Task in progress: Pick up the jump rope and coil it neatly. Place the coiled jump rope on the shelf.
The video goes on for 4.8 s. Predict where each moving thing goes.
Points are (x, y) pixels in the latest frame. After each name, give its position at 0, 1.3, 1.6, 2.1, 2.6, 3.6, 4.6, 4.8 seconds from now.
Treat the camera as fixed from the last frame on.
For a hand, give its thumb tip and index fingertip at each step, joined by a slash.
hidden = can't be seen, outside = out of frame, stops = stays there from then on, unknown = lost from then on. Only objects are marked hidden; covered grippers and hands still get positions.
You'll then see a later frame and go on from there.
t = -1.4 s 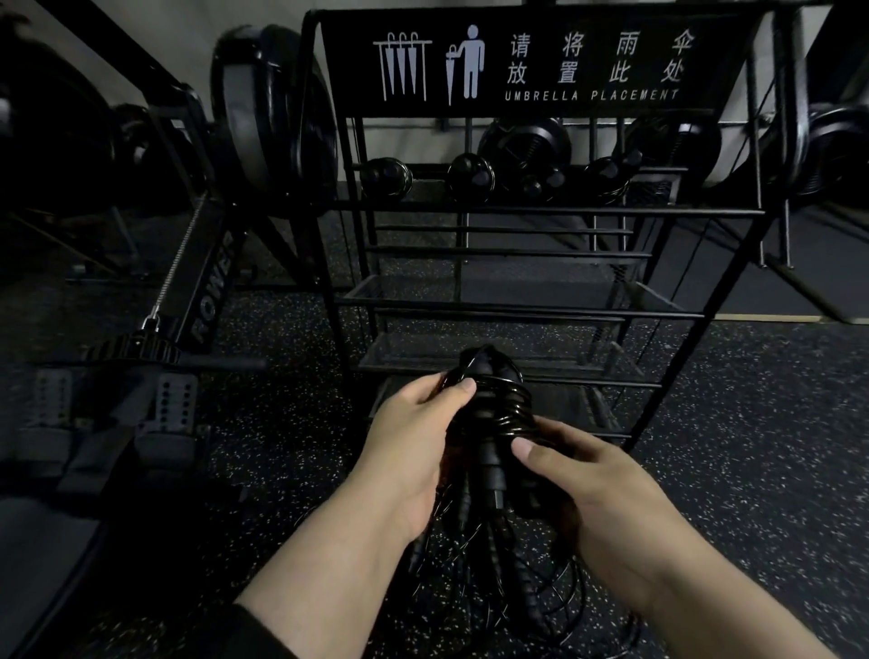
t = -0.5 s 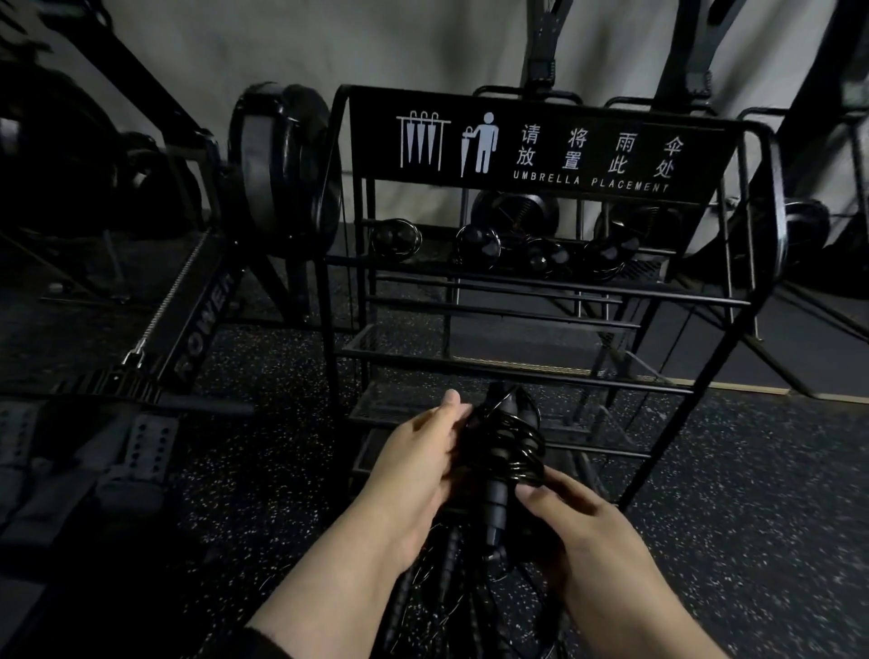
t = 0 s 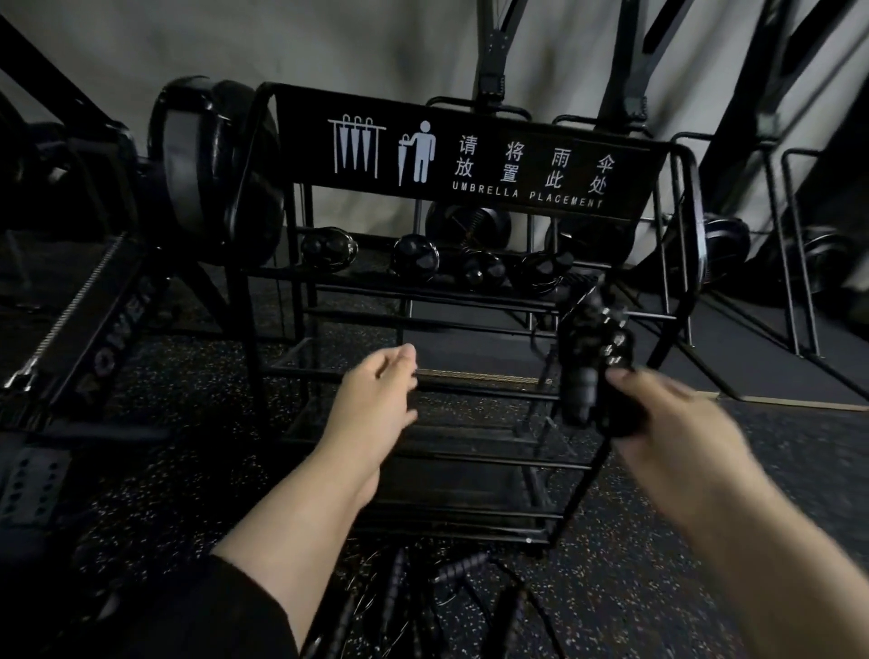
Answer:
black jump rope with foam handles: (595, 356) (616, 293) stops
black jump rope with foam handles: hidden (425, 658) (425, 658) (415, 652) outside (425, 600) (440, 622) (473, 596)
left hand: (408, 341)/(422, 344) (470, 340)/(484, 363) (422, 532)/(423, 545) outside outside (402, 604)/(407, 571) (389, 475)/(423, 481) (394, 571)/(424, 549)
right hand: (609, 376)/(616, 347) (539, 329)/(520, 330) (456, 564)/(450, 571) outside outside (422, 628)/(436, 615) (410, 592)/(408, 571) (431, 551)/(432, 536)

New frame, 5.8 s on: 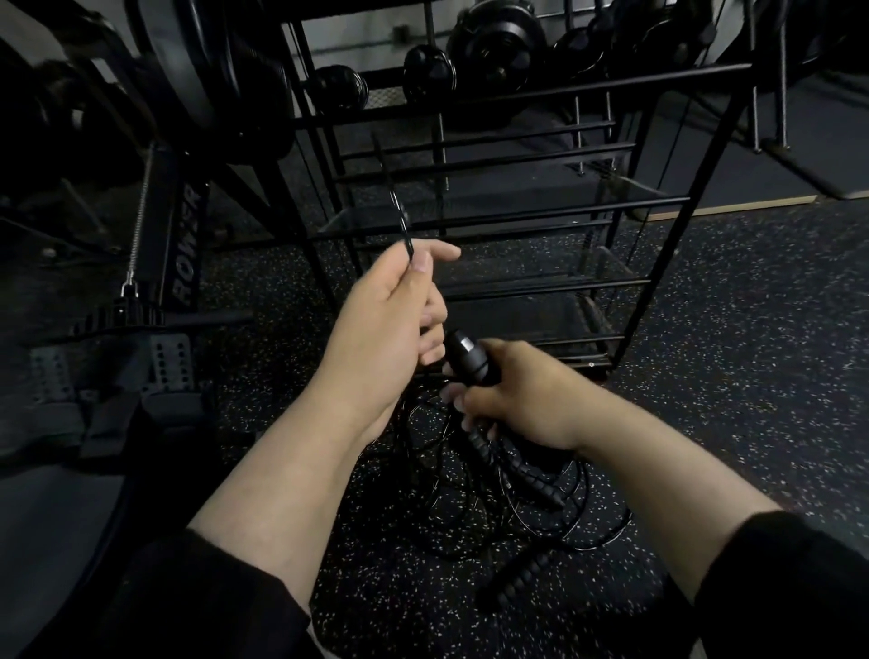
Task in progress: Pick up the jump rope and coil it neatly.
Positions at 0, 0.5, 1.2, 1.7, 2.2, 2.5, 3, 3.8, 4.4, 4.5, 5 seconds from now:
black jump rope with foam handles: (478, 374) (503, 333) (545, 314) (526, 319) (525, 337) (531, 335) (555, 305) (502, 362) (502, 372) (503, 372) (486, 386)
left hand: (425, 257)/(462, 261) (466, 356)/(474, 359) (412, 295)/(406, 293) (492, 382)/(501, 377) (434, 269)/(465, 287) (425, 283)/(458, 267) (459, 306)/(477, 329) (455, 290)/(475, 308) (471, 281)/(475, 288) (472, 284)/(476, 289) (462, 275)/(479, 297)
right hand: (458, 402)/(453, 378) (461, 340)/(462, 331) (507, 306)/(510, 297) (482, 314)/(482, 298) (485, 343)/(490, 331) (497, 327)/(502, 320) (514, 282)/(506, 262) (470, 330)/(463, 329) (465, 329)/(454, 325) (465, 332)/(457, 331) (465, 320)/(425, 357)

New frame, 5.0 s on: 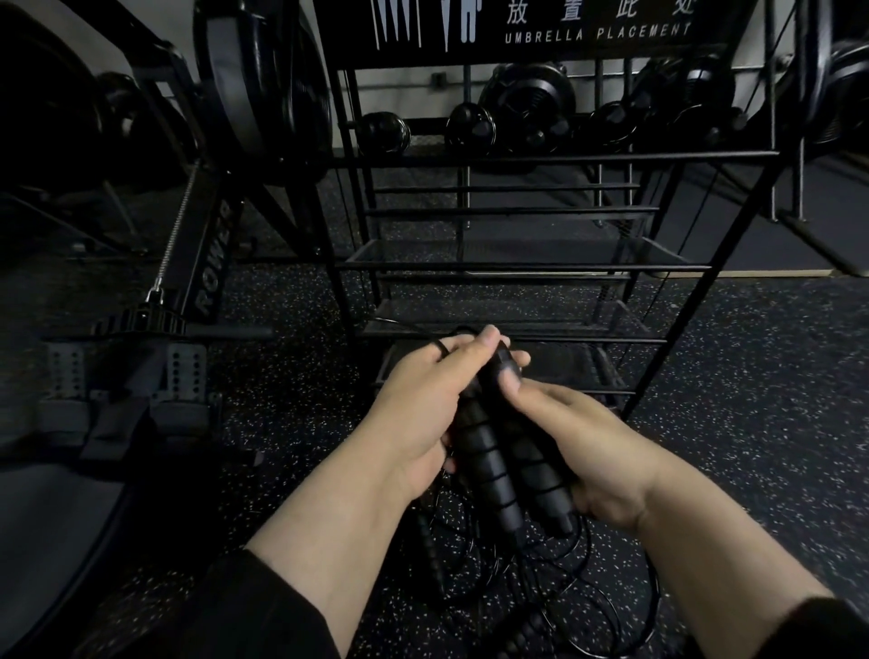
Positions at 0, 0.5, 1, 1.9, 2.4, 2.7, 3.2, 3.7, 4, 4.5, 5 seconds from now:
black jump rope with foam handles: (508, 442) (489, 413) (518, 425) (554, 395) (513, 492) (498, 491) (530, 382) (530, 409) (500, 491) (511, 419) (529, 372)
left hand: (494, 329)/(506, 349) (454, 307)/(472, 318) (401, 313)/(425, 289) (499, 406)/(493, 426) (521, 476)/(503, 460) (517, 440)/(489, 453) (481, 403)/(493, 423) (502, 432)/(498, 447) (519, 475)/(494, 461) (483, 383)/(486, 416) (496, 361)/(519, 381)
right hand: (495, 376)/(450, 405) (502, 363)/(425, 407) (534, 390)/(476, 426) (535, 392)/(546, 385) (498, 534)/(475, 470) (522, 526)/(491, 489) (556, 398)/(542, 389) (531, 427)/(538, 411) (524, 521)/(504, 492) (559, 435)/(524, 376) (557, 371)/(523, 360)

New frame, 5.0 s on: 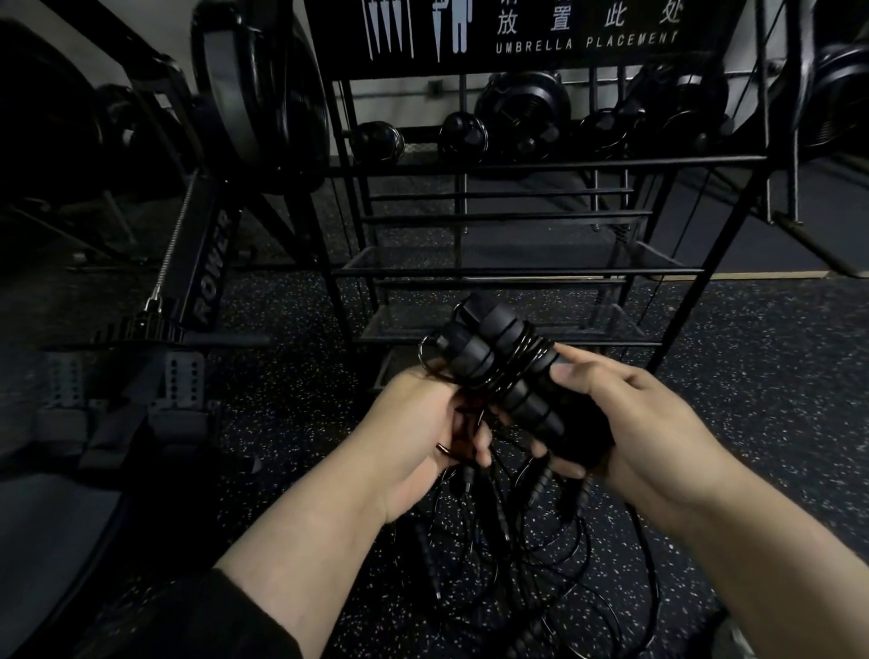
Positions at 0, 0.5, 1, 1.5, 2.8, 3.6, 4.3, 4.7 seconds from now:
black jump rope with foam handles: (519, 376) (537, 362) (557, 334) (566, 328) (465, 504) (515, 367) (510, 354) (558, 335)
left hand: (486, 366)/(509, 385) (472, 360)/(488, 388) (467, 355)/(480, 386) (498, 368)/(497, 376) (529, 368)/(492, 443) (473, 383)/(468, 414) (537, 383)/(488, 416) (495, 404)/(462, 433)
right hand: (546, 376)/(512, 365) (560, 358)/(525, 361) (582, 336)/(560, 317) (591, 333)/(572, 314) (501, 502)/(474, 489) (543, 358)/(531, 346) (540, 364)/(509, 347) (562, 339)/(583, 304)

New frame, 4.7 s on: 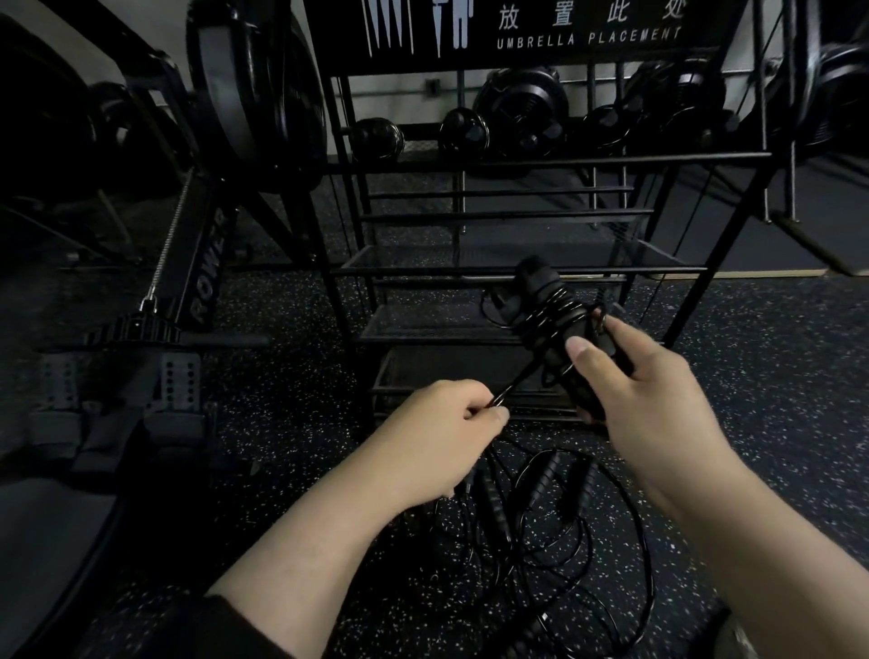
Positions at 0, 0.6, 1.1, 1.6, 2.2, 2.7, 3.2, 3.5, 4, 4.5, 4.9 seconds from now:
black jump rope with foam handles: (565, 334) (525, 444) (482, 456) (536, 346) (518, 414) (484, 495) (495, 425) (533, 351) (506, 356) (501, 366) (533, 356)
left hand: (501, 405)/(468, 435) (524, 421)/(528, 429) (482, 405)/(481, 420) (489, 376)/(495, 406) (493, 423)/(482, 436) (523, 459)/(496, 451) (509, 404)/(488, 427) (461, 374)/(455, 391) (498, 333)/(495, 370) (516, 352)/(511, 381) (536, 361)/(538, 377)
right hand: (570, 338)/(590, 303) (515, 472)/(501, 419) (547, 491)/(533, 441) (588, 350)/(582, 347) (525, 427)/(548, 401) (484, 541)/(470, 447) (524, 478)/(495, 414) (541, 380)/(535, 348) (522, 389)/(524, 351) (516, 403)/(531, 336) (520, 401)/(545, 345)

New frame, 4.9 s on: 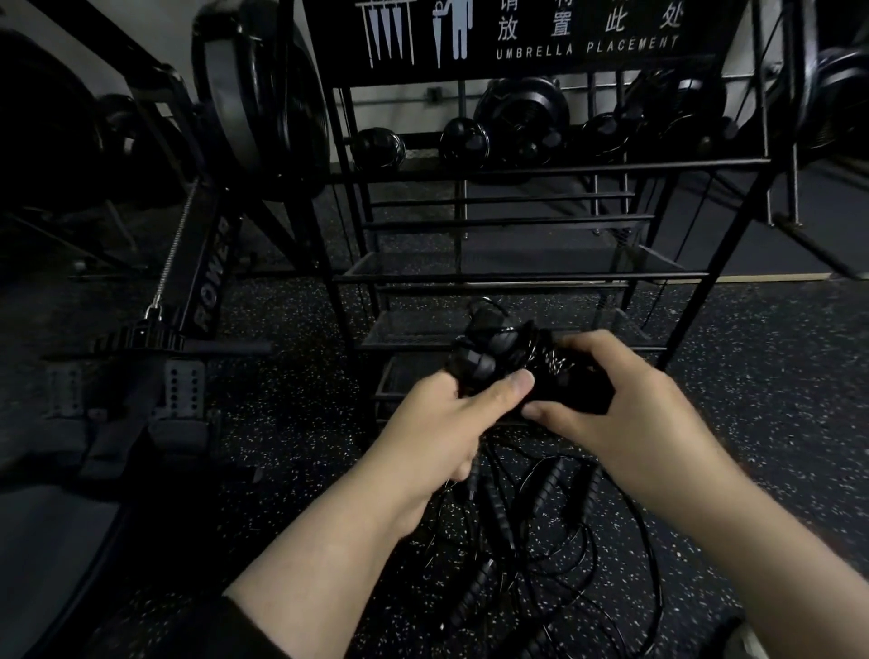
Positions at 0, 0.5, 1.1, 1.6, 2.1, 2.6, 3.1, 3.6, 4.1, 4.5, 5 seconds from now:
black jump rope with foam handles: (532, 364) (541, 381) (540, 393) (544, 416) (578, 385) (575, 389) (581, 433) (581, 428) (584, 454) (580, 429) (589, 410)
left hand: (535, 370)/(538, 385) (525, 372)/(528, 370) (540, 381)/(532, 404) (531, 369)/(542, 408) (500, 404)/(511, 361) (567, 414)/(571, 356) (577, 418)/(558, 405) (541, 396)/(561, 373) (568, 424)/(580, 425) (582, 436)/(575, 415) (588, 436)/(571, 434)
right hand: (520, 410)/(545, 353) (548, 370)/(517, 357) (510, 422)/(524, 347) (521, 409)/(503, 390) (568, 335)/(551, 362) (565, 335)/(541, 368) (551, 363)/(542, 412) (557, 346)/(524, 403) (549, 370)/(522, 422) (550, 354)/(526, 404) (571, 344)/(557, 394)

